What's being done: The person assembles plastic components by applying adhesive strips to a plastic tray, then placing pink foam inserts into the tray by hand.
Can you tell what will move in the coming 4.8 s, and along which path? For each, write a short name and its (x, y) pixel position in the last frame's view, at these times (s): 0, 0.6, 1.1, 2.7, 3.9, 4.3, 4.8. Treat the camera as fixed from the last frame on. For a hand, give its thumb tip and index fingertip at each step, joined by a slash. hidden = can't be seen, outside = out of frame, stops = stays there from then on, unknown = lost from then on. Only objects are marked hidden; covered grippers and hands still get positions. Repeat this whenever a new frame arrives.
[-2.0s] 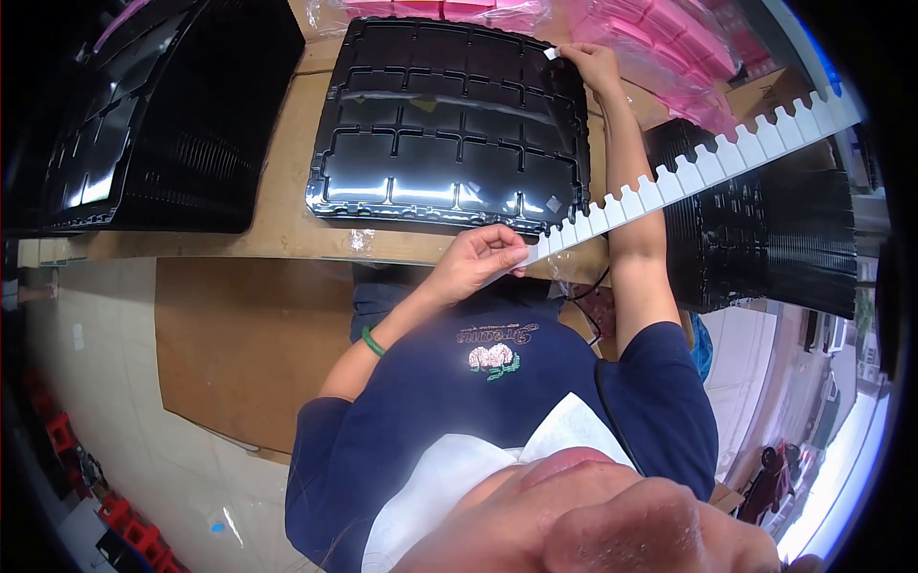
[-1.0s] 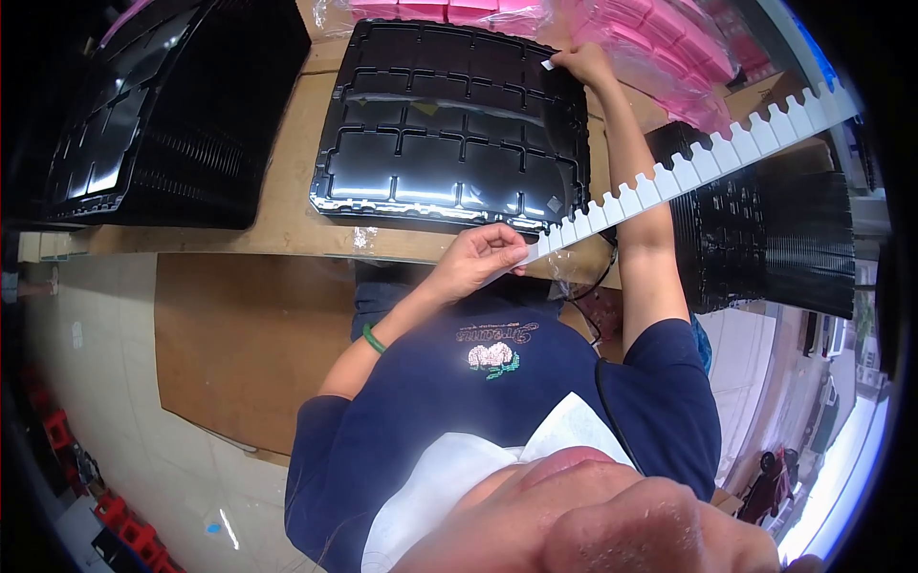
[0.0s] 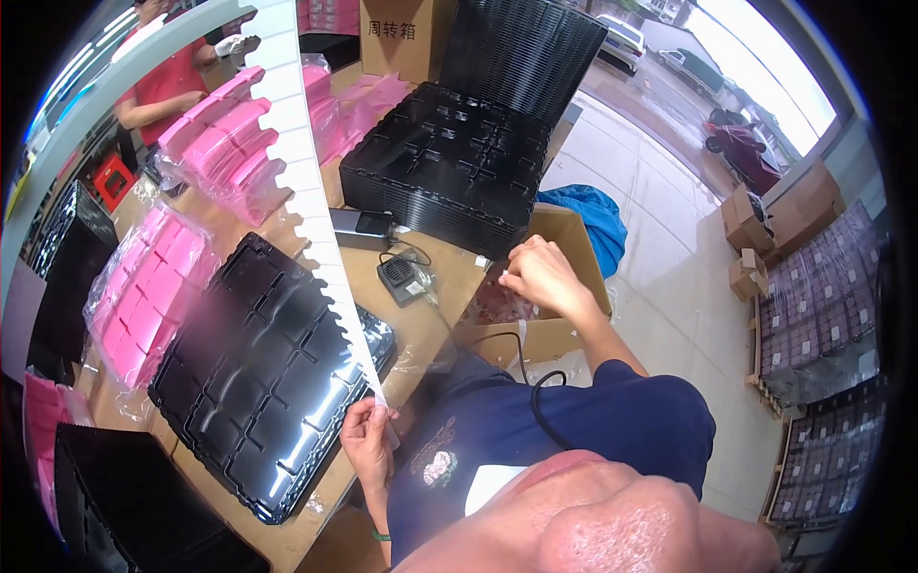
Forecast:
long white notched adhesive strip: (307, 193) (294, 201) (331, 273) (340, 277) (331, 260) (336, 262) (334, 300)
small white adhesive tab: hidden hidden hidden (178, 366) (178, 366) (172, 347) hidden
left hand: (378, 409)/(375, 399) (374, 416)/(374, 411) (362, 424)/(364, 421) (368, 419)/(369, 413) (363, 417)/(362, 410) (367, 417)/(367, 411) (359, 431)/(359, 422)
right hand: (508, 278)/(514, 269) (374, 408)/(368, 410) (359, 351)/(346, 347) (174, 363)/(172, 353) (176, 365)/(175, 358) (174, 345)/(173, 340) (443, 320)/(434, 326)

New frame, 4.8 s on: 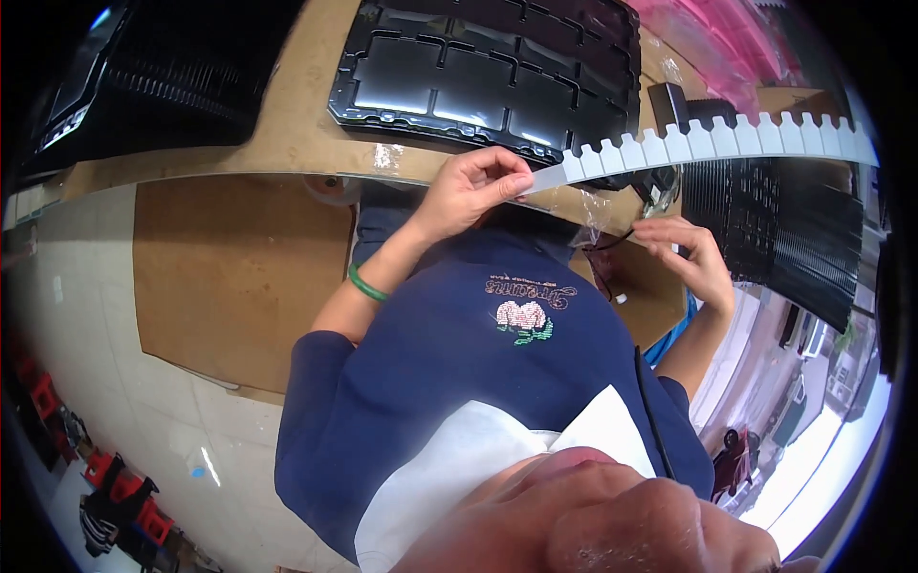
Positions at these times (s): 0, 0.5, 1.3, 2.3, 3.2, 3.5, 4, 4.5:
long white notched adhesive strip: (688, 146) (681, 156) (617, 115) (611, 105) (784, 205) (779, 189) stops
small white adhesive tab: hidden (557, 177) (399, 79) (401, 77) hidden hidden hidden hidden
left hand: (522, 184)/(528, 180) (511, 193)/(515, 193) (457, 161)/(464, 163) (455, 155)/(463, 155) (590, 270)/(618, 236) (553, 228)/(572, 196) (564, 80)/(584, 44) outside
right hand: (653, 243)/(641, 233) (571, 175)/(554, 148) (413, 71)/(412, 61) (407, 65)/(407, 63) (685, 153)/(667, 124) outside outside outside

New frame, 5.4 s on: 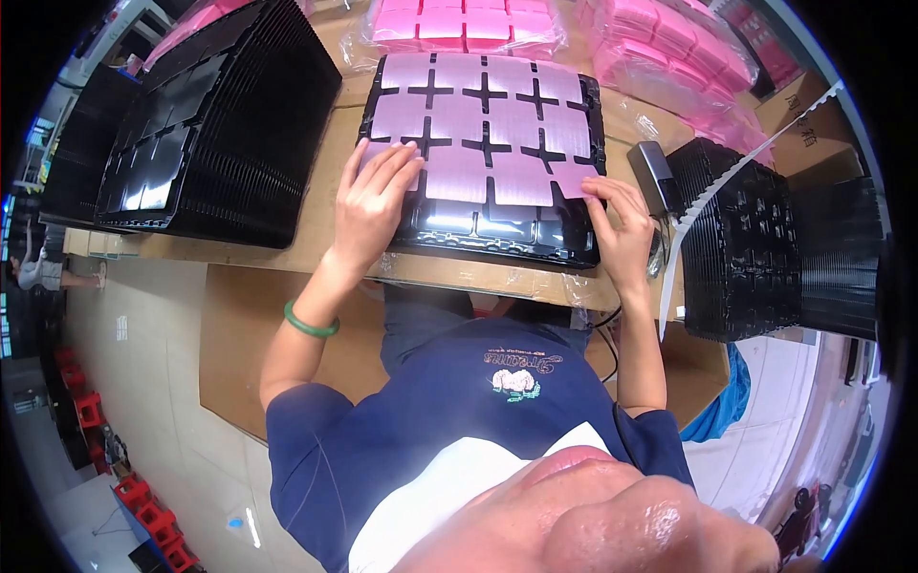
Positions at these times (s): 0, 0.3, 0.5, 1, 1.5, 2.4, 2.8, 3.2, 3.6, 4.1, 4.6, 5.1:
pink slotted foam sheet: (485, 123) (485, 135) (481, 142) (483, 145) (486, 142) (485, 139) (487, 137) (484, 137) (475, 138) (477, 138) stops
left hand: (404, 179)/(419, 162) (388, 191)/(403, 172) (382, 193)/(397, 171) (391, 220)/(405, 187) (428, 225)/(449, 202) (374, 173)/(371, 142) (466, 89)/(471, 79) (403, 76)/(399, 54) (407, 77)/(383, 50) (392, 80)/(375, 59) (394, 80)/(379, 58) (394, 76)/(399, 63)
right hand: (592, 199)/(590, 189) (585, 223)/(583, 212) (580, 230)/(579, 219) (586, 247)/(576, 229) (540, 226)/(526, 213) (595, 191)/(593, 164) (545, 89)/(526, 83) (574, 93)/(570, 87) (567, 82)/(578, 65) (640, 178)/(654, 156) (618, 209)/(646, 176) (568, 113)/(568, 94)

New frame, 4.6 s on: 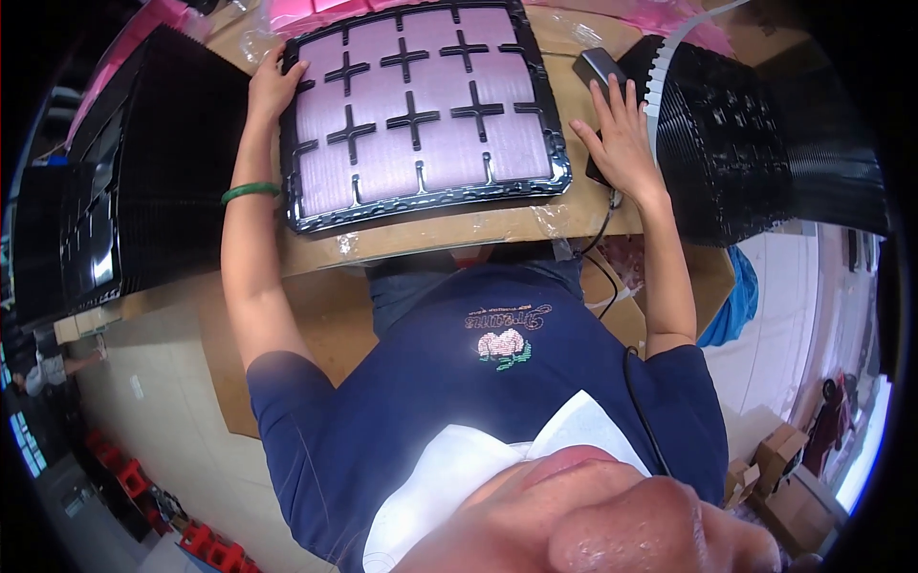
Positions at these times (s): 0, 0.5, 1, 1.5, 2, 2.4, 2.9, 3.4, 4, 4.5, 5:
left hand: (306, 62)/(285, 46) (305, 58)/(306, 43) (313, 47)/(305, 43) (306, 40)/(294, 36) (309, 47)/(306, 35) (314, 73)/(304, 59) (478, 176)/(491, 148) (518, 150)/(531, 136) (512, 166)/(531, 143) (511, 216)/(522, 191) (334, 200)/(325, 194)
right hand: (575, 126)/(597, 85) (495, 40)/(491, 21) (503, 18)/(506, 4) (498, 11)/(501, 3) (507, 11)/outside (515, 31)/(498, 21) (566, 160)/(548, 147) (536, 162)/(545, 159) (542, 163)/(555, 171) (531, 161)/(531, 154) (527, 168)/(526, 159)

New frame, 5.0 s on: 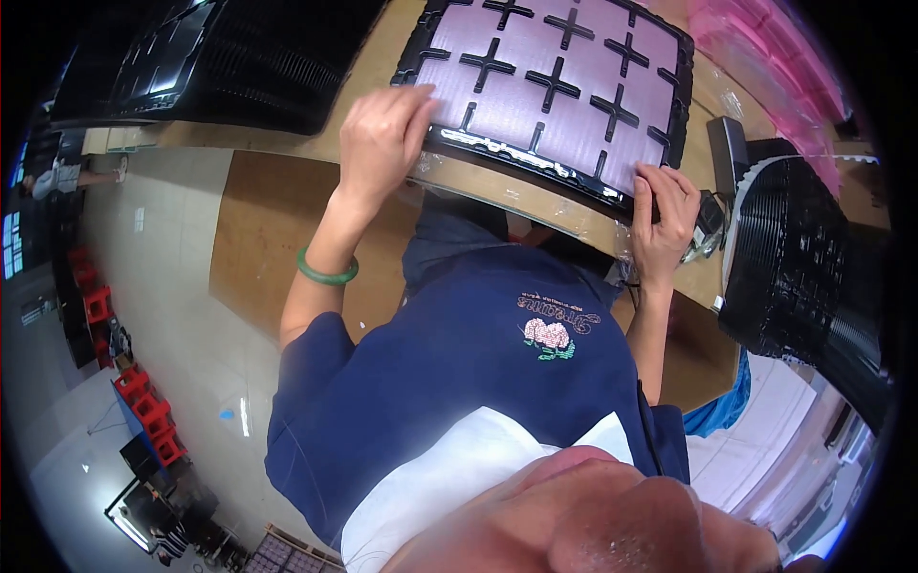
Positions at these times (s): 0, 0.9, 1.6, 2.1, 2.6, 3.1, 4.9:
long white notched adhesive strip: (750, 176) (750, 176) (750, 176) (750, 176) (750, 176) (750, 176) (735, 110)
left hand: (439, 115)/(432, 106) (411, 99)/(418, 79) (428, 92)/(390, 56) (432, 96)/(405, 69) (415, 51)/(408, 51) unknown
right hand: (632, 185)/(634, 178) (629, 186)/(632, 173) (638, 170)/(687, 142) (636, 168)/(691, 138) (655, 180)/(699, 159) (672, 204)/(705, 180) (707, 189)/(701, 165)

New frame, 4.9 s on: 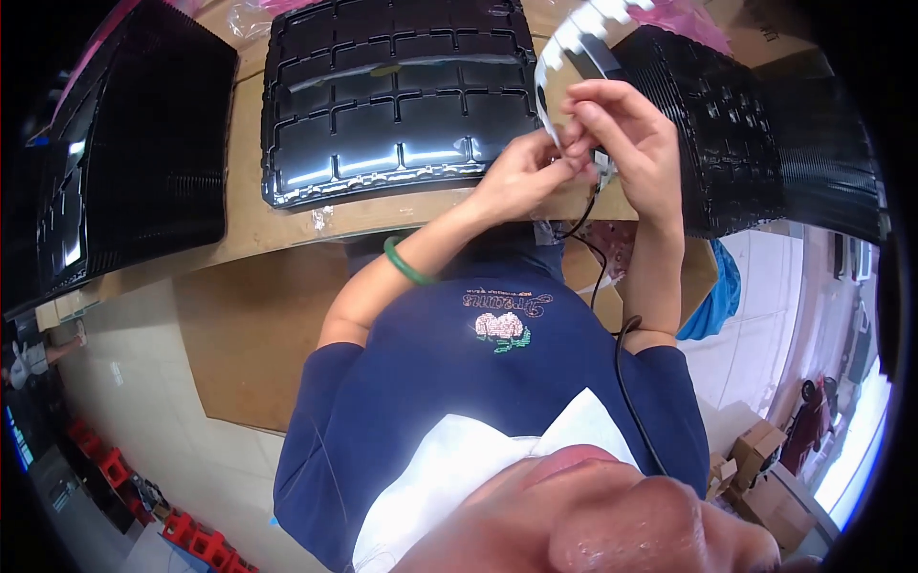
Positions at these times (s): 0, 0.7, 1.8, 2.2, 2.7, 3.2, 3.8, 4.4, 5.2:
long white notched adhesive strip: (581, 21) (636, 123) (625, 116) (628, 107) (627, 106) (621, 101) (589, 98) (498, 87) (452, 50)
small white adhesive tab: hidden (539, 208) (520, 136) (522, 136) (519, 136) (647, 248) hidden hidden hidden
small white adhesive tab: hidden hidden hidden hidden hidden hidden (513, 156) (324, 145) (325, 144)
left hand: (575, 173)/(573, 156) (512, 229)/(514, 263) (506, 204)/(501, 241) (508, 196)/(510, 233) (509, 196)/(510, 234) (497, 194)/(514, 225) (455, 196)/(464, 227) (393, 195)/(414, 219) (366, 166)/(389, 188)
right hand: (586, 111)/(571, 92) (538, 203)/(515, 185) (530, 128)/(534, 124) (528, 129)/(534, 125) (528, 133)/(530, 128) (651, 238)/(654, 234) (510, 162)/(498, 153) (324, 135)/(325, 124) (323, 134)/(325, 128)

